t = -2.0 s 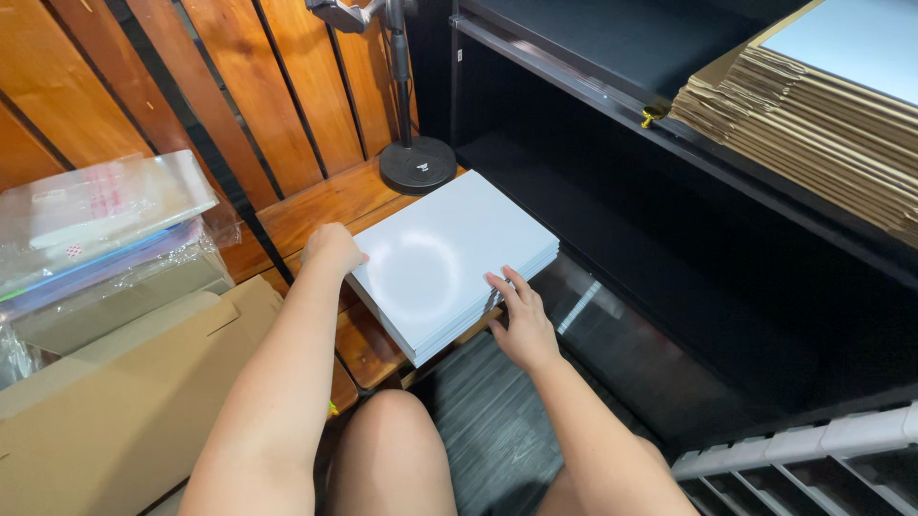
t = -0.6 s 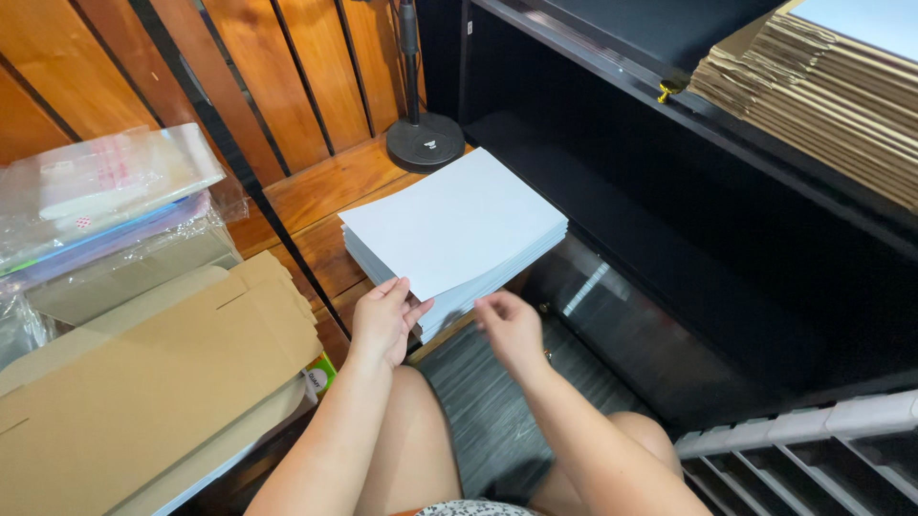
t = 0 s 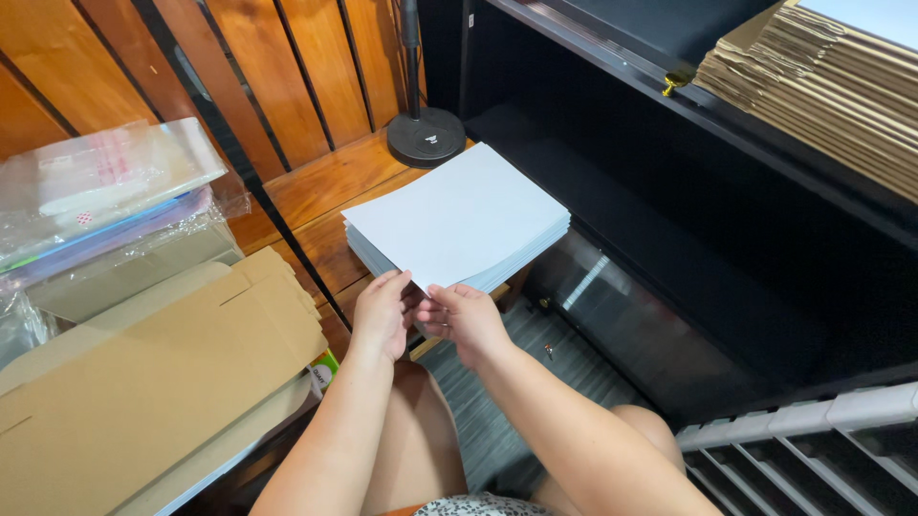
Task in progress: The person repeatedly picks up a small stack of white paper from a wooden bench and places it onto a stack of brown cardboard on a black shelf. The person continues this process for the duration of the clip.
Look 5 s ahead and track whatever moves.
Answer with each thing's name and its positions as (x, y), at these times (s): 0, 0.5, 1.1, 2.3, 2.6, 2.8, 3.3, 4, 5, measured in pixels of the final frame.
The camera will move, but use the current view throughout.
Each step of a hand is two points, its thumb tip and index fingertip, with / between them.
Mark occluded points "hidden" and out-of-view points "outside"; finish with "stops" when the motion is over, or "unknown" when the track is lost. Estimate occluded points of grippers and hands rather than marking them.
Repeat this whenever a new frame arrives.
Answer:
glossy white paper sheet: (459, 214) (477, 224) (500, 221) (495, 220) (495, 216) (494, 216) (486, 231) (500, 164) outside
left hand: (408, 274)/(405, 272) (398, 267)/(370, 263) (442, 289)/(426, 277) (436, 271)/(419, 255) (440, 265)/(424, 246) (439, 260)/(422, 234) (427, 286)/(411, 267) (406, 245)/(390, 193) outside
right hand: (426, 287)/(431, 300) (500, 306)/(505, 316) (572, 291)/(573, 292) (553, 286)/(558, 278) (553, 280)/(560, 264) (557, 279)/(564, 261) (546, 296)/(552, 278) (596, 253)/(606, 208) outside

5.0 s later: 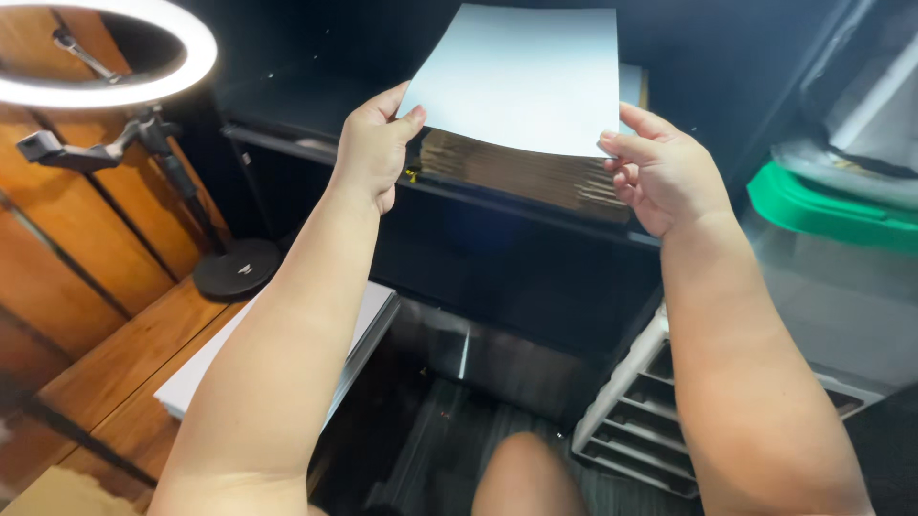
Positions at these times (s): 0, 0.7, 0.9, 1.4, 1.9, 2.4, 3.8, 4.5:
glossy white paper sheet: (522, 75) (558, 74) (557, 79) (556, 91) (556, 94) stops
left hand: (424, 112)/(430, 79) (480, 88)/(470, 74) (479, 89)/(471, 76) (476, 99)/(466, 89) (470, 112)/(460, 101) (461, 119)/(463, 109) (268, 422)/(265, 408) (305, 429)/(259, 404)
right hand: (601, 138)/(608, 107) (613, 121)/(628, 90) (612, 122)/(627, 92) (613, 130)/(629, 106) (627, 128)/(644, 116) (626, 152)/(631, 144) (398, 338)/(393, 337) (332, 391)/(332, 361)

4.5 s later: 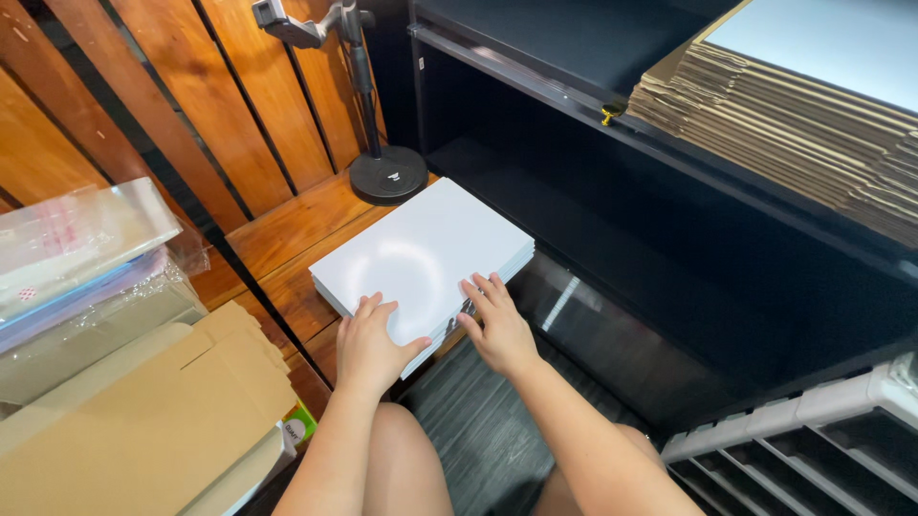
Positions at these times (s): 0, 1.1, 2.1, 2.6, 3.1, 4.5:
glossy white paper sheet: (426, 261) (426, 261) (426, 261) (419, 259) (416, 259) (447, 263)
left hand: (430, 342)/(394, 305) (427, 341)/(395, 308) (424, 334)/(408, 328) (412, 342)/(397, 312) (376, 331)/(346, 327) (371, 320)/(366, 311)
right hand: (459, 315)/(464, 287) (467, 334)/(464, 287) (443, 319)/(438, 332) (409, 328)/(412, 345) (407, 332)/(415, 344) (506, 329)/(504, 334)

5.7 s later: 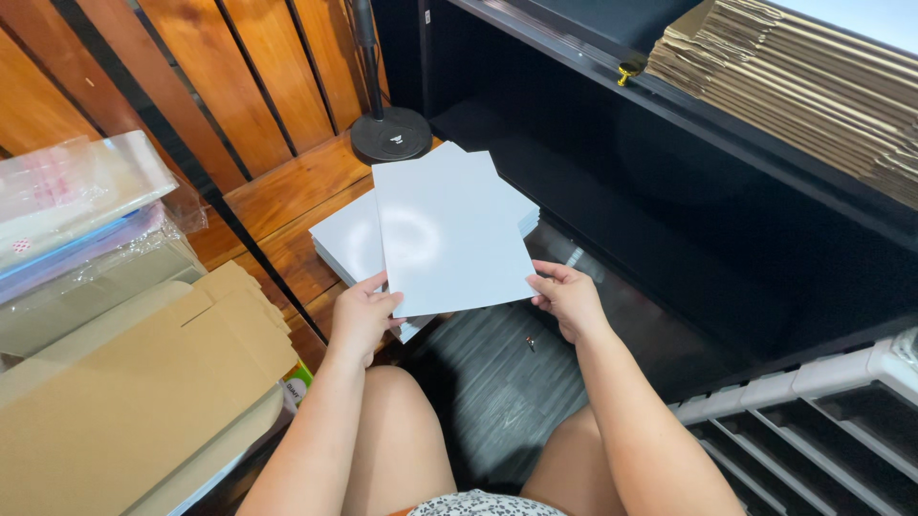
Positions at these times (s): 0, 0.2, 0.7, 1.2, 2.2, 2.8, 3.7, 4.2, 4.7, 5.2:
glossy white paper sheet: (449, 231) (447, 231) (448, 229) (443, 222) outside outside outside outside stops
left hand: (401, 293)/(384, 275) (392, 290)/(378, 271) (390, 290)/(373, 271) (385, 270)/(368, 242) (559, 18)/outside outside outside outside outside outside
right hand: (526, 278)/(532, 265) (522, 279)/(528, 267) (513, 283)/(519, 271) (516, 272)/(518, 250) (867, 116)/(884, 71) outside outside outside outside outside

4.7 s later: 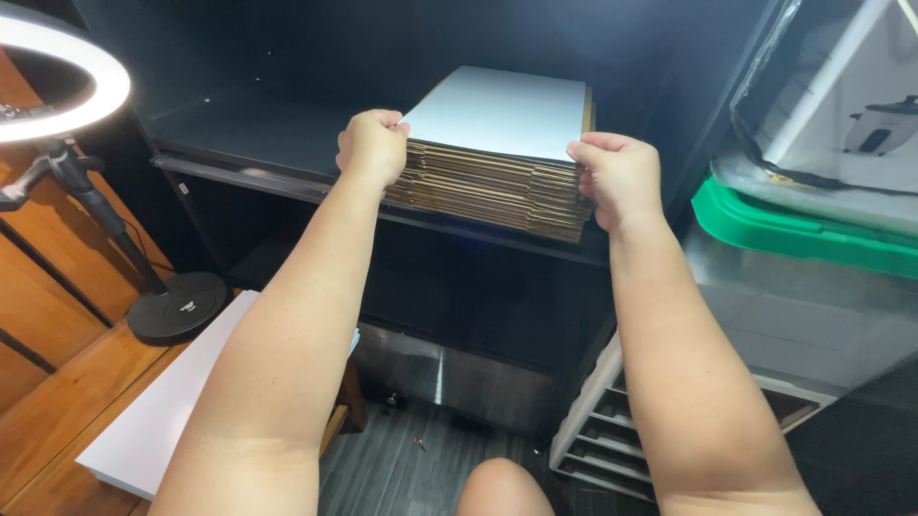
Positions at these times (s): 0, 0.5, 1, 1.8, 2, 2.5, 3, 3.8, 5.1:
left hand: (401, 131)/(396, 126) (399, 138)/(405, 131) (402, 154)/(405, 130) (225, 435)/(227, 418) (233, 453)/(235, 432) (237, 459)/(232, 438) (240, 462)/(229, 440) (257, 469)/(228, 440) (253, 468)/(230, 439)
right hand: (566, 148)/(578, 140) (575, 167)/(571, 162) (578, 169)/(574, 157) (410, 297)/(404, 294) (344, 355)/(339, 356) (275, 440)/(270, 412) (283, 442)/(276, 404) (289, 443)/(276, 406) (294, 444)/(277, 405)

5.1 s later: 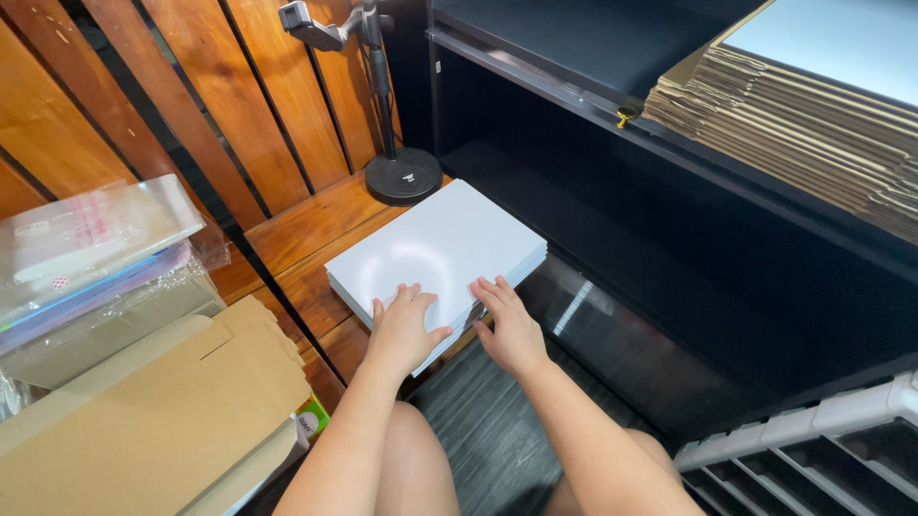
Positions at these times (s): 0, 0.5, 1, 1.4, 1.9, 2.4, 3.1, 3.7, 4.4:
glossy white paper sheet: (438, 257) (438, 257) (438, 252) (437, 251) (436, 255) (435, 255) (457, 263) (462, 262) (447, 263)
left hand: (448, 331)/(434, 299) (447, 330)/(438, 304) (442, 316)/(434, 325) (414, 315)/(407, 303) (392, 333)/(386, 332) (365, 302)/(381, 313) (360, 303)/(342, 302) (383, 311)/(374, 302) (405, 342)/(388, 335)
right hand: (476, 327)/(472, 288) (482, 311)/(488, 299) (453, 311)/(444, 322) (438, 316)/(439, 321) (413, 334)/(426, 336) (418, 333)/(428, 332) (487, 343)/(490, 332) (515, 337)/(521, 305) (524, 308)/(523, 286)

